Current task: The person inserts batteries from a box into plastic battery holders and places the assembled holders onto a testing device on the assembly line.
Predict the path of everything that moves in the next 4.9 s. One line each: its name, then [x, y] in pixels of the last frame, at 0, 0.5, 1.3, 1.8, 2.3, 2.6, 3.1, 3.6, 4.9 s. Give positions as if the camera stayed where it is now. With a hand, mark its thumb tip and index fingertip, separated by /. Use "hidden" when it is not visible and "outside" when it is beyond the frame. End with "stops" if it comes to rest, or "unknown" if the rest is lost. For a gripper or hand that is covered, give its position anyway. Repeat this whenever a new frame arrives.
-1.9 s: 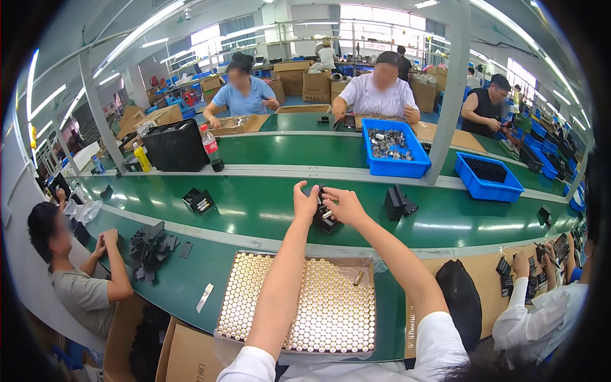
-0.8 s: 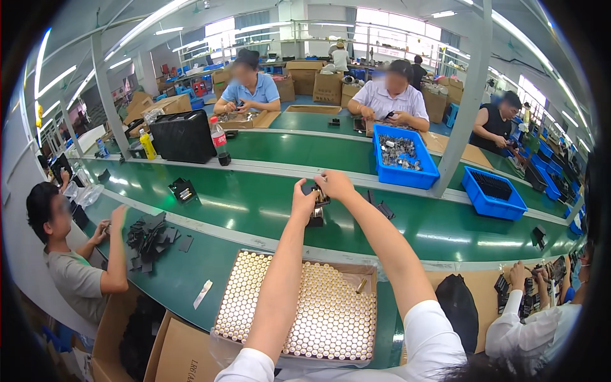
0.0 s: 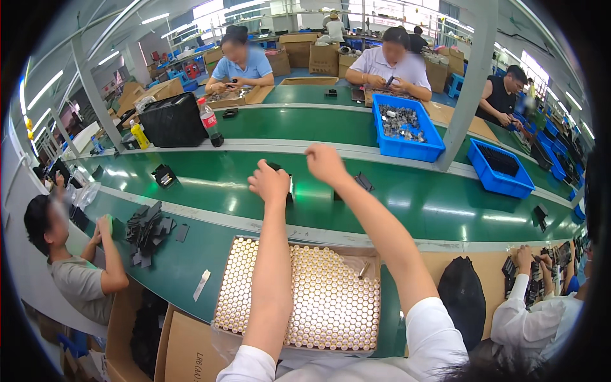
black plastic battery holder: [283, 178] [143, 169] stops
black plastic battery holder: [361, 183] [354, 188] [378, 210] [347, 196] [364, 206] [347, 196] [334, 203] [317, 201] [315, 200]
left hand: [277, 173]/[265, 165] [331, 178]/[322, 166] [341, 177]/[342, 175] [328, 169]/[328, 171] [331, 173]/[330, 169] [323, 171]/[320, 171] [322, 173]/[316, 174] [324, 175]/[318, 174] [326, 177]/[327, 165]
right hand: [312, 157]/[310, 155] [358, 189]/[356, 188] [346, 176]/[348, 177] [345, 172]/[342, 167] [351, 168]/[348, 167] [357, 227]/[351, 230] [351, 244]/[351, 249] [353, 245]/[350, 249] [344, 250]/[344, 248]

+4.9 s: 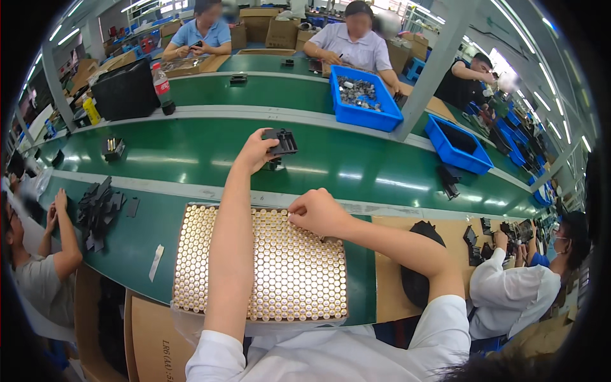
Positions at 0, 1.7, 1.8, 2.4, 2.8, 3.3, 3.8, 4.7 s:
black plastic battery holder: [281, 142] [277, 145] [276, 144] [287, 143] [295, 146] [291, 144] [293, 145] [280, 155]
gold AA battery: [290, 216] [280, 141] [279, 140] [290, 149] [294, 147] hidden hidden hidden
gold AA battery: hidden [291, 153] [292, 152] [306, 163] [314, 164] [308, 152] [300, 151] [283, 161]
left hand: [278, 143]/[279, 131] [276, 133]/[275, 129] [275, 133]/[273, 128] [284, 145]/[282, 128] [293, 155]/[290, 130] [288, 151]/[282, 125] [289, 150]/[285, 127] [265, 138]/[260, 124]
right hand: [300, 216]/[300, 214] [286, 141]/[288, 139] [286, 140]/[289, 138] [288, 160]/[289, 147] [292, 165]/[293, 145] [288, 153]/[295, 140] [288, 138]/[297, 131] [315, 155]/[323, 139]

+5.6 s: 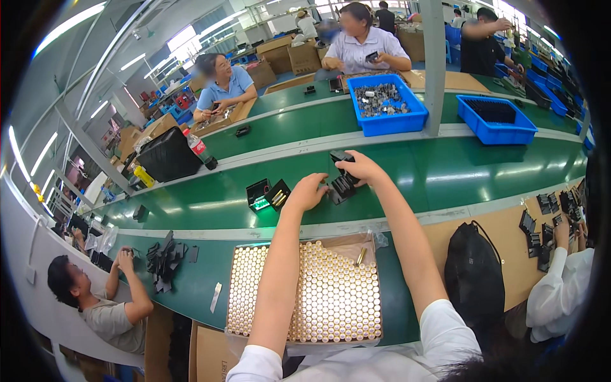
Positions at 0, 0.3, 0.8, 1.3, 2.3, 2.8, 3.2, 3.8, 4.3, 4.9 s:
black plastic battery holder: [342, 184] [334, 187] [305, 188] [268, 193] [240, 194] [248, 199] [251, 207] [242, 206] [244, 204] [239, 202]
gold AA battery: [361, 257] [361, 257] [361, 257] [361, 257] [361, 255] [333, 203] [314, 182] [302, 180] [301, 179] hidden
gold AA battery: hidden hidden hidden hidden hidden hidden hidden hidden [319, 243] [307, 175]
left hand: [325, 189]/[326, 179] [319, 190]/[322, 181] [310, 177]/[312, 172] [316, 176]/[316, 177] [300, 166]/[304, 167] [307, 175]/[304, 161] [312, 178]/[313, 163] [301, 169]/[298, 162] [304, 172]/[299, 164] [307, 172]/[302, 159]
right hand: [337, 168]/[342, 158] [339, 168]/[342, 160] [330, 184]/[331, 172] [325, 181]/[323, 177] [369, 250]/[366, 245] [349, 202]/[348, 200] [320, 171]/[318, 162] [323, 218]/[311, 215] [328, 241]/[323, 240] [316, 181]/[314, 173]

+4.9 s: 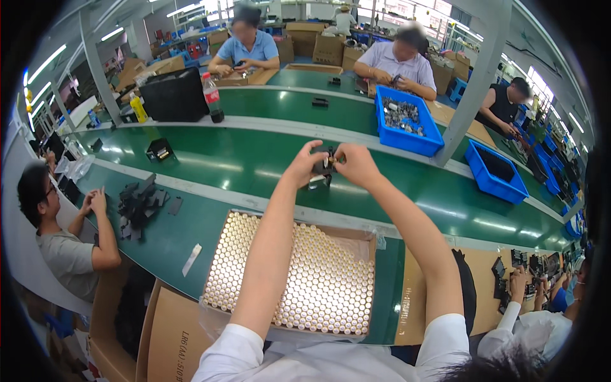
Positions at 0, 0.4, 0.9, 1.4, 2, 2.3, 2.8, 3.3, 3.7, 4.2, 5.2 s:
black plastic battery holder: [324, 161] [328, 162] [323, 161] [317, 161] [318, 159] [323, 160] [332, 163] [328, 160] [327, 161] [324, 167] [272, 156]
gold AA battery: hidden hidden hidden hidden [366, 256] [352, 192] [338, 165] [334, 166] [333, 167] [315, 164] [274, 159]
left hand: [327, 156]/[323, 143] [332, 166]/[328, 143] [325, 168]/[321, 146] [319, 164]/[311, 142] [322, 164]/[314, 142] [323, 165]/[318, 144] [329, 165]/[330, 149] [327, 162]/[327, 146] [325, 160]/[325, 144] [321, 166]/[318, 152] [320, 170]/[324, 169]
right hand: [336, 168]/[337, 160] [337, 170]/[340, 163] [372, 241]/[370, 239] [374, 258]/[376, 265] [374, 252]/[378, 261] [359, 188]/[359, 193] [338, 152]/[338, 151] [333, 154]/[334, 154] [331, 152]/[330, 147] [343, 170]/[339, 166] [366, 176]/[365, 181]

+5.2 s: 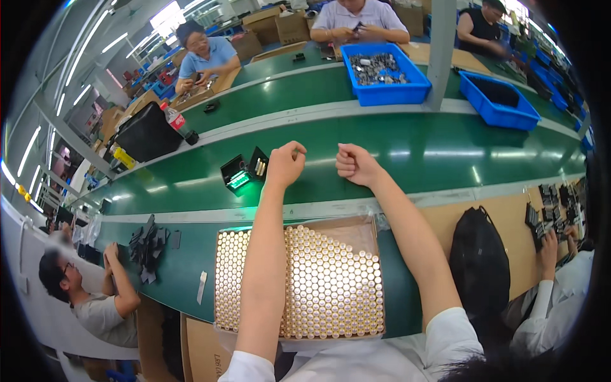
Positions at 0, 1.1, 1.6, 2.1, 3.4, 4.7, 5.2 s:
left hand: [295, 160]/[299, 158] [301, 172]/[306, 170] [302, 170]/[306, 167] [291, 170]/[294, 171] [295, 169]/[299, 168] unknown
right hand: [344, 150]/[345, 156] [341, 142]/[333, 143] [326, 148]/[320, 151] [387, 281]/[378, 277] [310, 269]/[288, 270] [311, 233]/[293, 232] [263, 228]/[253, 225]

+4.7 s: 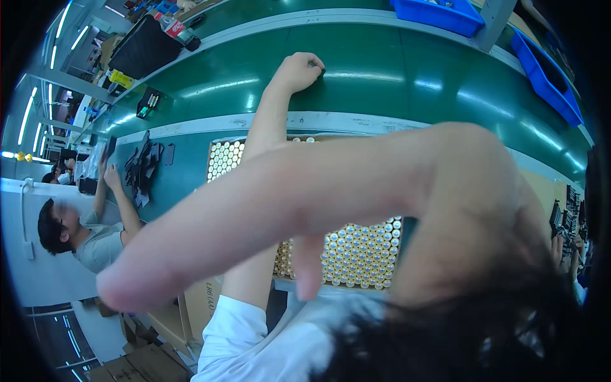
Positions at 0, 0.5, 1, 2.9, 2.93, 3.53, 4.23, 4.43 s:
right hand: [330, 166]/[297, 156] [225, 156]/[221, 144] [466, 209]/[412, 174] [396, 334]/[366, 302] [395, 333]/[365, 302] [399, 279]/[381, 249] [406, 256]/[392, 229] [406, 265]/[392, 236]

